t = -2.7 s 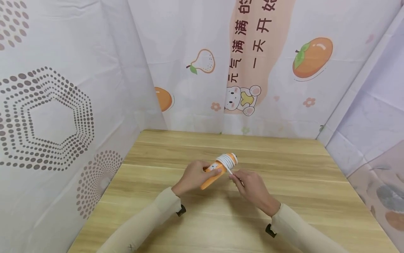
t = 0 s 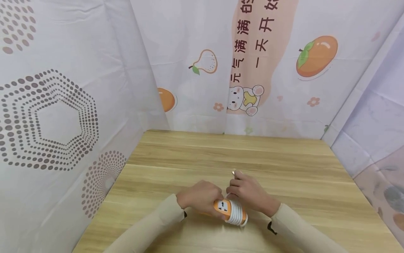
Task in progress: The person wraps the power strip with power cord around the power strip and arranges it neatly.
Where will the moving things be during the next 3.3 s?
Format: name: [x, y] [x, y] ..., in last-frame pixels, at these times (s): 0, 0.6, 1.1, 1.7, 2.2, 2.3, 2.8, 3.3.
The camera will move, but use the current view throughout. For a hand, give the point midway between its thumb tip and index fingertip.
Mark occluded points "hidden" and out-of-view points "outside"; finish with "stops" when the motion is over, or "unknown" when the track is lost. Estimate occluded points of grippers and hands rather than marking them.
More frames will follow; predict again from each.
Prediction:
orange power strip with white cord: [225, 208] [223, 190] [220, 175] [218, 173] stops
left hand: [219, 216] [220, 197] [217, 184] [216, 180] [219, 176] [220, 175] [220, 173] [217, 175]
right hand: [227, 197] [231, 186] [224, 186] stops

